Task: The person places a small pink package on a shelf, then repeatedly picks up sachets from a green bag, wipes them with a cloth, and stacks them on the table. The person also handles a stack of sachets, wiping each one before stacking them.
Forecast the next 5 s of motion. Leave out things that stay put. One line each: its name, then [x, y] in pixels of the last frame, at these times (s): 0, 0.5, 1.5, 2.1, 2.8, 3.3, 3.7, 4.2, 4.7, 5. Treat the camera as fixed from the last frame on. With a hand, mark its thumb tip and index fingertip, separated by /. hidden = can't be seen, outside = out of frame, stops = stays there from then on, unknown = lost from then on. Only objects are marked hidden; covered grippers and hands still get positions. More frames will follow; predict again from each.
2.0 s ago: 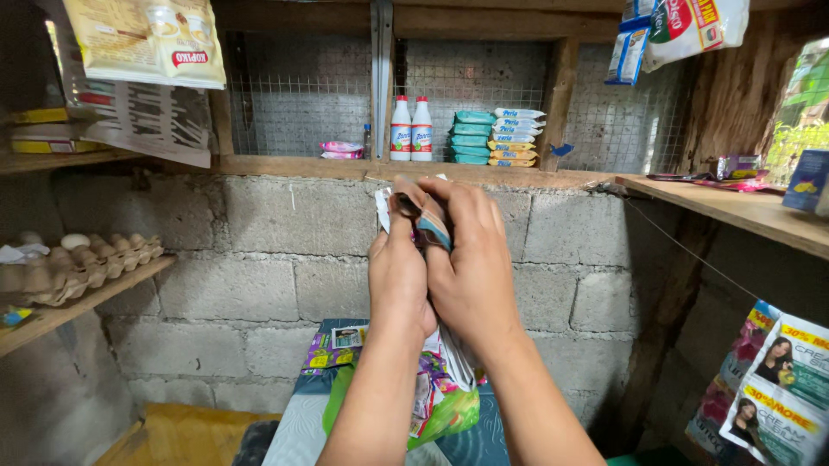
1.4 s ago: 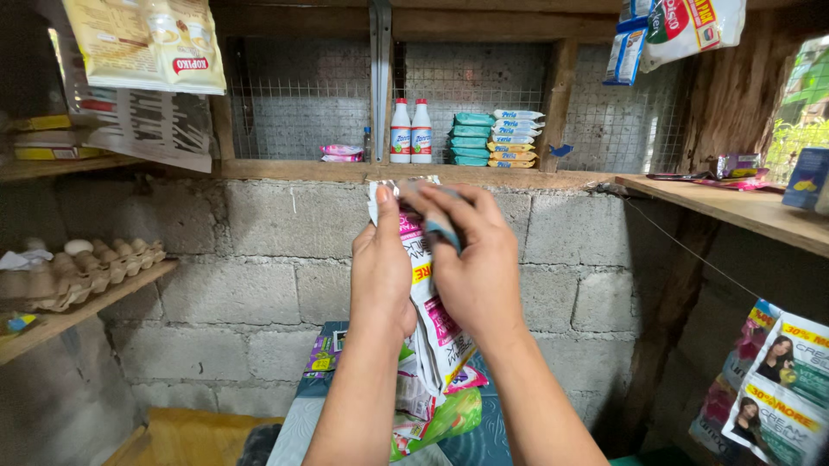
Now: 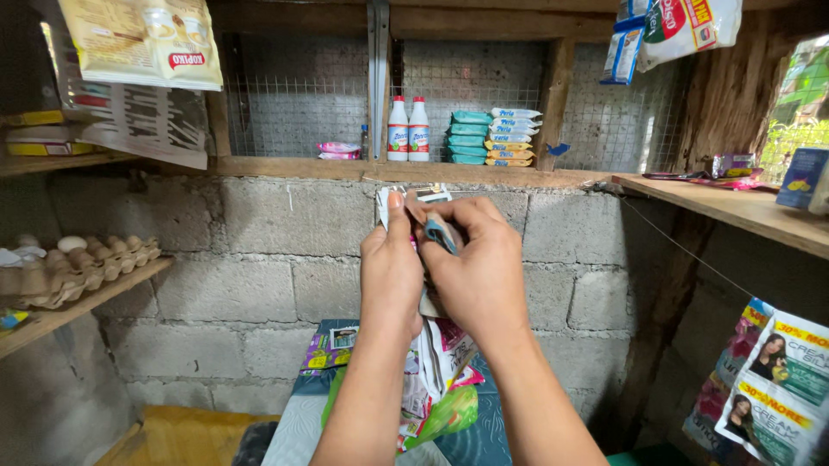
brown and blue wiping cloth: [438, 232] [458, 233] [448, 236] [462, 235] [447, 233] [471, 231] [469, 232] [471, 237] [467, 237] [464, 237]
left hand: [392, 196]/[430, 223] [401, 202]/[430, 242] [393, 198]/[427, 235] [400, 200]/[429, 240] [402, 198]/[436, 227] [404, 201]/[429, 248] [405, 200]/[432, 246] [405, 204]/[432, 248] [401, 196]/[426, 243] [395, 200]/[426, 239]
right hand: [434, 237]/[437, 214] [444, 233]/[451, 214] [440, 243]/[443, 220] [452, 237]/[456, 219] [444, 239]/[447, 219] [461, 235]/[469, 219] [459, 237]/[467, 219] [460, 239]/[466, 223] [458, 241]/[464, 223] [452, 239]/[459, 225]

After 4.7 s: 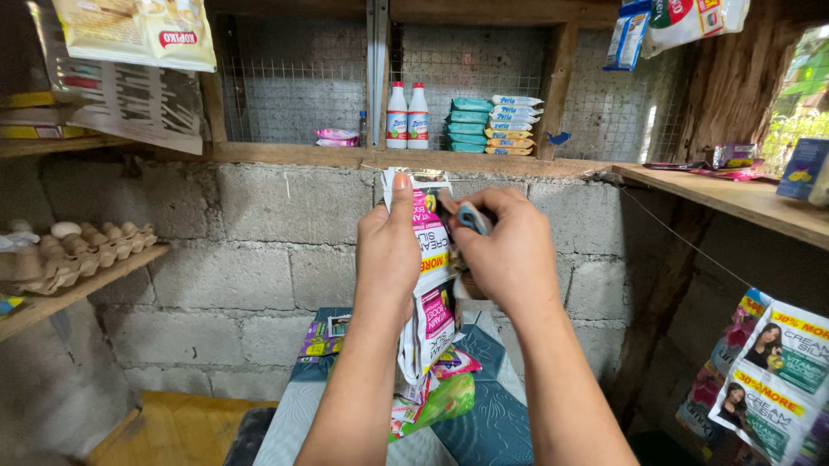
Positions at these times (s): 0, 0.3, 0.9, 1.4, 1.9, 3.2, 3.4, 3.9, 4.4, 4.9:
brown and blue wiping cloth: [466, 220] [463, 220] [446, 223] [451, 220] [446, 221] [464, 226] [448, 224] stops
right hand: [457, 223]/[463, 205] [450, 221]/[458, 207] [439, 228]/[443, 208] [442, 226]/[449, 206] [440, 228]/[445, 207] [451, 227]/[459, 209] [440, 231]/[447, 211] [441, 231]/[449, 214] [441, 229]/[449, 213] [434, 231]/[439, 212]

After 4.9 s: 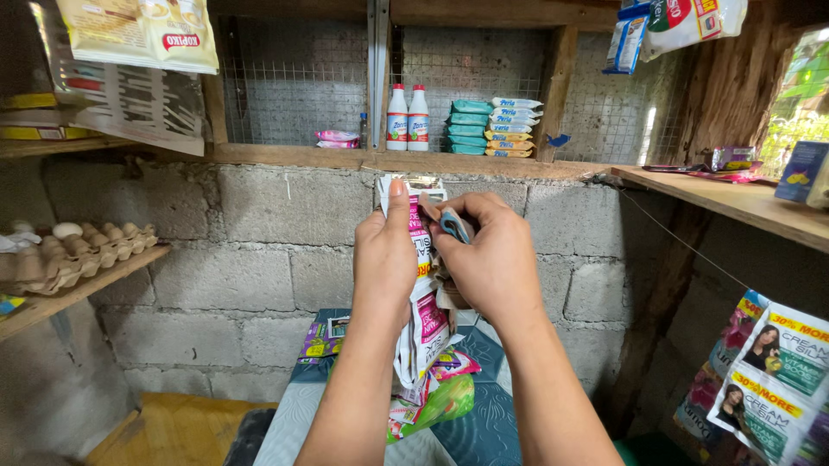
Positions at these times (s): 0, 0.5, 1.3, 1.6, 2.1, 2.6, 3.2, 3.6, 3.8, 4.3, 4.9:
left hand: [395, 186]/[421, 229] [396, 185]/[431, 222] [395, 183]/[426, 222] [396, 181]/[425, 216] [394, 179]/[426, 213] [398, 179]/[427, 216] [396, 182]/[423, 225] [398, 179]/[427, 216] stops

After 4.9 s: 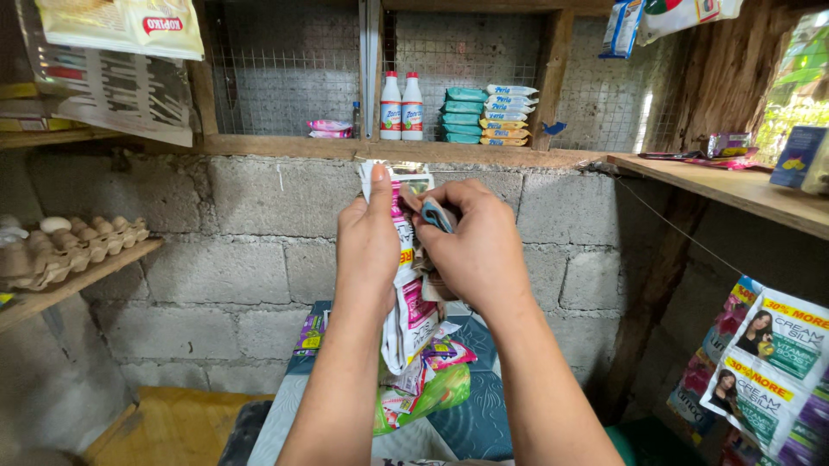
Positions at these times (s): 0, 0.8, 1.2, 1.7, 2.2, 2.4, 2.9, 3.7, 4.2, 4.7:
brown and blue wiping cloth: [431, 215] [445, 215] [448, 217] [446, 214] [457, 216] [444, 213] stops
left hand: [376, 168]/[408, 204] [381, 171]/[412, 213] [379, 174]/[408, 215] [378, 173]/[407, 217] [379, 172]/[411, 217] [388, 171]/[417, 217] [390, 168]/[417, 215] [388, 174]/[414, 222] [388, 170]/[416, 218] [385, 169]/[419, 207]
right hand: [425, 223]/[434, 204] [433, 219]/[441, 202] [435, 217]/[445, 202] [433, 217]/[443, 202] [442, 216]/[451, 203] [432, 217]/[440, 202] [435, 217]/[444, 199] [436, 214]/[443, 197] stops

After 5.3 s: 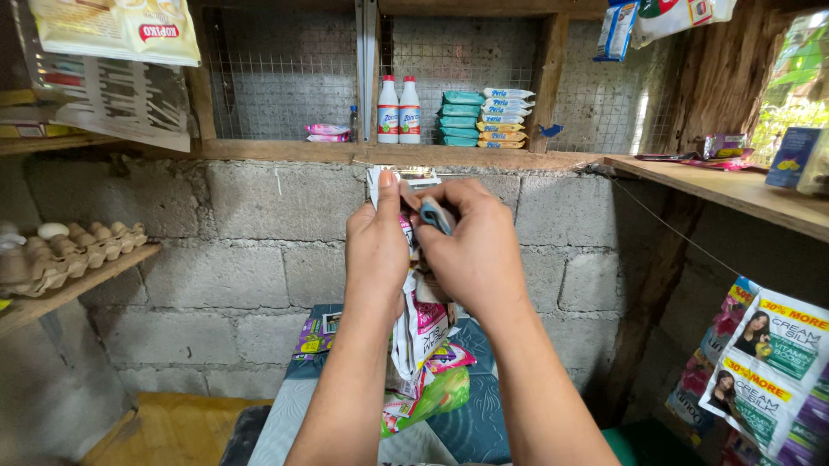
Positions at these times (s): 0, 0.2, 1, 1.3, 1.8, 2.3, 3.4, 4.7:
pink and white Cream Silk sachet strip: [414, 274] [413, 272] [419, 276] [420, 271] [414, 274] [409, 265] [401, 273] [381, 244]
brown and blue wiping cloth: [431, 216] [449, 218] [436, 216] [462, 215] [440, 217] [442, 208] [419, 220] [438, 205]
left hand: [384, 172]/[416, 207] [378, 177]/[415, 212] [391, 178]/[424, 210] [382, 177]/[413, 217] [378, 178]/[411, 213] [355, 169]/[396, 196] [357, 178]/[394, 201] [310, 175]/[364, 164]
right hand: [424, 221]/[428, 200] [433, 216]/[441, 201] [429, 222]/[433, 202] [443, 213]/[454, 198] [428, 215]/[433, 194] [434, 210]/[433, 187] [418, 225]/[410, 192] [408, 208]/[437, 178]

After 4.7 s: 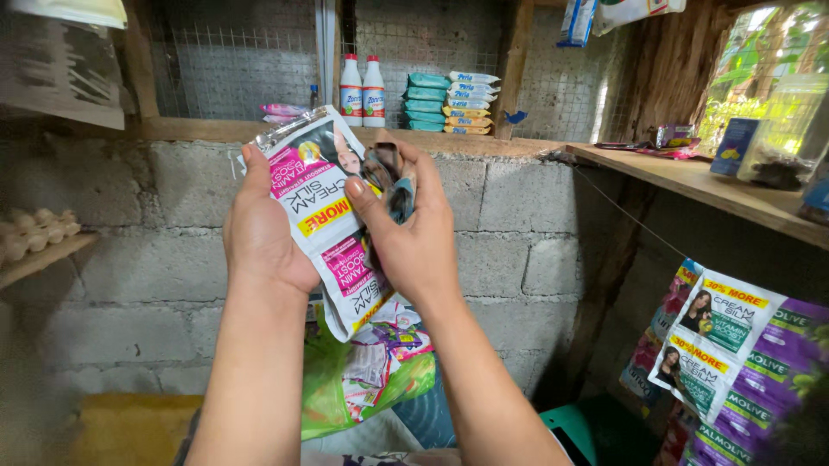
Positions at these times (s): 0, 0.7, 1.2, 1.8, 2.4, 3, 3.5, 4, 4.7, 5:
pink and white Cream Silk sachet strip: [329, 225] [404, 171] [340, 157] [317, 161] [323, 169] [337, 166] [340, 172] stops
brown and blue wiping cloth: [390, 183] [463, 159] [409, 164] [348, 191] [346, 183] [381, 183] [389, 187] [407, 198] [378, 196] [419, 205]
left hand: [248, 149]/[311, 138] [392, 172]/[427, 194] [317, 146]/[364, 164] [290, 140]/[344, 157] [293, 133]/[345, 167] [308, 136]/[358, 157] [307, 138]/[361, 159] [311, 141]/[365, 161] [304, 133]/[358, 159] [298, 140]/[351, 153]
right hand: [357, 186]/[388, 153] [437, 147]/[451, 123] [390, 160]/[399, 119] [339, 189]/[337, 145] [346, 197]/[345, 163] [369, 179]/[377, 159] [373, 179]/[380, 158] [389, 181]/[399, 162] [371, 198]/[370, 176] [395, 189]/[398, 170]

